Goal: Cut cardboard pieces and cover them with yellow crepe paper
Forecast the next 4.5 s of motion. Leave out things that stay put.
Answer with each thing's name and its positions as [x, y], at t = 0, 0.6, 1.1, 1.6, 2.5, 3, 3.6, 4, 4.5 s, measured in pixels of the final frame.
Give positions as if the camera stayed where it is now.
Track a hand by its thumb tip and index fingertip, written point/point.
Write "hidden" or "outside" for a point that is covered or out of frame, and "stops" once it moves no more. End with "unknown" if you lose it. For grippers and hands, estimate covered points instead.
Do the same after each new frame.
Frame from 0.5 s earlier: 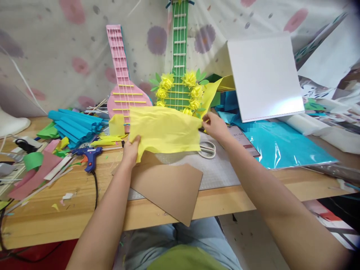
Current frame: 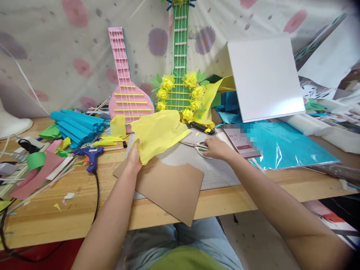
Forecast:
large yellow crepe paper sheet: [159, 133] [158, 131] [157, 131] [155, 131] [156, 134] [157, 135] [150, 139] [150, 143] [150, 143]
white-handled scissors: [199, 146] [208, 141] [193, 150] [186, 146] [178, 144] [180, 146] [165, 139] stops
left hand: [141, 139]/[144, 137] [155, 144]/[152, 137] [162, 148]/[158, 137] [159, 149]/[156, 139] [158, 153]/[155, 141] [149, 144]/[147, 138] [139, 152]/[142, 144] [134, 149]/[138, 144] [135, 150]/[135, 146]
right hand: [204, 151]/[206, 146] [204, 149]/[209, 147] [196, 148]/[192, 163] [185, 146]/[189, 156] [176, 138]/[178, 154] [180, 140]/[183, 156] [171, 137]/[171, 153] [167, 140]/[171, 149] [167, 140]/[169, 152]

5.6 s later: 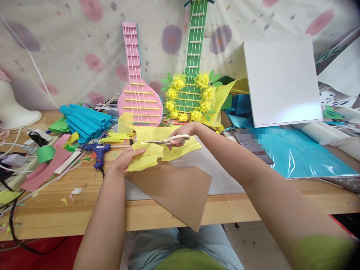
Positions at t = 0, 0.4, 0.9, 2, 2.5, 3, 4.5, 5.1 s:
small rounded cardboard piece: [152, 166] [152, 166] [152, 166] [152, 166] [152, 166] [152, 166] [157, 158] [175, 147]
small yellow crepe paper piece: hidden hidden hidden [149, 160] [149, 160] [106, 164] [184, 142] [180, 146]
white-handled scissors: [167, 140] [164, 142] [161, 142] [160, 142] [162, 140] [172, 144] [215, 148] [215, 148]
left hand: [147, 151]/[149, 144] [149, 151]/[150, 144] [147, 152]/[153, 147] [154, 153]/[156, 146] [156, 157]/[160, 152] [120, 138]/[130, 134] [158, 158]/[148, 148] [173, 142]/[172, 142]
right hand: [171, 144]/[171, 151] [165, 145]/[170, 152] [164, 147]/[168, 150] [163, 147]/[169, 149] [163, 147]/[169, 145] [163, 148]/[174, 149] [195, 134]/[192, 136] [186, 134]/[185, 139]

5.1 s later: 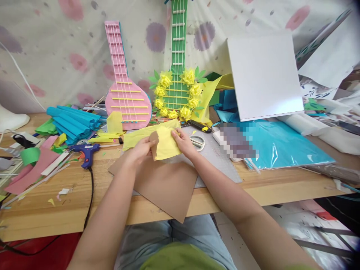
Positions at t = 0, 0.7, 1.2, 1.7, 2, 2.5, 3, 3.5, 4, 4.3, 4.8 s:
small rounded cardboard piece: [154, 143] [158, 146] [161, 148] [161, 149] [160, 147] [159, 143] [159, 145] [158, 144] [157, 142] [156, 141] [177, 157]
small yellow crepe paper piece: [167, 143] [165, 146] [181, 147] [169, 154] [171, 150] [169, 149] [166, 148] [168, 147] [169, 146] [175, 143] [190, 158]
left hand: [159, 140]/[160, 140] [171, 150]/[167, 141] [164, 147]/[165, 146] [172, 150]/[171, 148] [170, 150]/[169, 146] [165, 144]/[166, 141] [156, 141]/[158, 141] [157, 137]/[159, 139] [156, 138]/[158, 140] [154, 137]/[154, 137] [178, 146]/[175, 148]
right hand: [172, 131]/[172, 136] [169, 134]/[171, 134] [180, 134]/[180, 136] [167, 142]/[167, 139] [172, 135]/[174, 135] [172, 135]/[176, 137] [170, 136]/[172, 135] [174, 133]/[177, 133] [176, 131]/[179, 132] [183, 126]/[185, 126] [173, 137]/[174, 136]

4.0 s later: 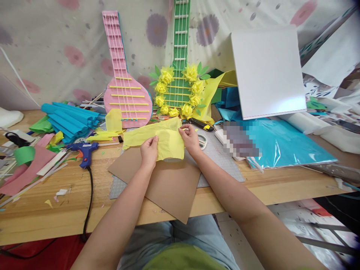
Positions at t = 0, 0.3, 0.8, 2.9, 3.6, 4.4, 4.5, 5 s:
small rounded cardboard piece: [158, 141] [158, 139] [180, 156] [165, 145] stops
small yellow crepe paper piece: [170, 145] [177, 142] [193, 157] [170, 138] [170, 137] [165, 147] stops
blue hot glue gun: [85, 149] [85, 149] [85, 149] [85, 149] [84, 149] [178, 127] [182, 126] [187, 127]
left hand: [157, 136]/[159, 138] [156, 135]/[155, 135] [180, 145]/[178, 147] [151, 135]/[149, 127] [97, 156]/[85, 155] [178, 142]/[172, 140] [182, 146]/[178, 141] [168, 146]/[156, 140]
right hand: [179, 129]/[181, 130] [185, 124]/[187, 124] [175, 135]/[176, 135] [168, 146]/[171, 137] [175, 137]/[178, 128] [174, 129]/[172, 133] [178, 128]/[178, 131] [184, 133]/[183, 132]

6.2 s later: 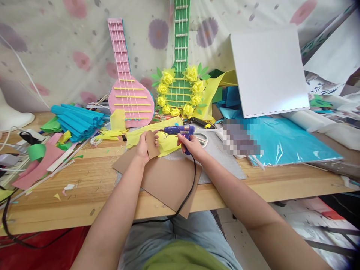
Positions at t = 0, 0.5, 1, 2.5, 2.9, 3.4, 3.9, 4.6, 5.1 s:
small rounded cardboard piece: [151, 145] [149, 136] hidden [157, 144] [157, 144] [155, 143] [154, 142] [148, 140] [147, 140]
blue hot glue gun: [181, 131] [177, 132] [184, 129] [173, 135] [176, 132] [173, 135] [175, 135] [175, 138] [177, 138]
left hand: [148, 129]/[157, 131] [159, 134]/[155, 130] unknown
right hand: [178, 134]/[179, 144] [174, 135]/[174, 145] [182, 130]/[180, 138] [170, 139]/[174, 145] [171, 136]/[175, 142] [169, 140]/[172, 144] [171, 140]/[173, 142] [172, 145]/[175, 146] [175, 145]/[176, 144]

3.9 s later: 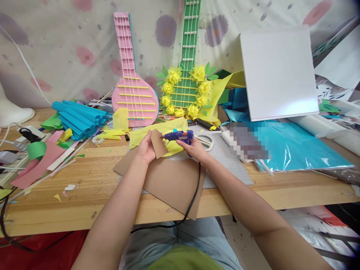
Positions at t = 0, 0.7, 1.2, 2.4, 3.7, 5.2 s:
small rounded cardboard piece: [159, 143] [152, 141] [152, 141] [161, 144] [155, 141] [150, 141]
blue hot glue gun: [181, 137] [181, 140] [183, 140] [183, 134] [183, 143] [212, 132]
left hand: [151, 130]/[159, 132] [142, 128]/[150, 128] [140, 128]/[147, 128] [152, 130]/[159, 132] [144, 130]/[151, 129] [137, 130]/[146, 128]
right hand: [176, 141]/[178, 143] [177, 147]/[179, 147] [180, 147]/[181, 146] [179, 140]/[182, 143] [181, 150]/[180, 148] [186, 140]/[183, 140]

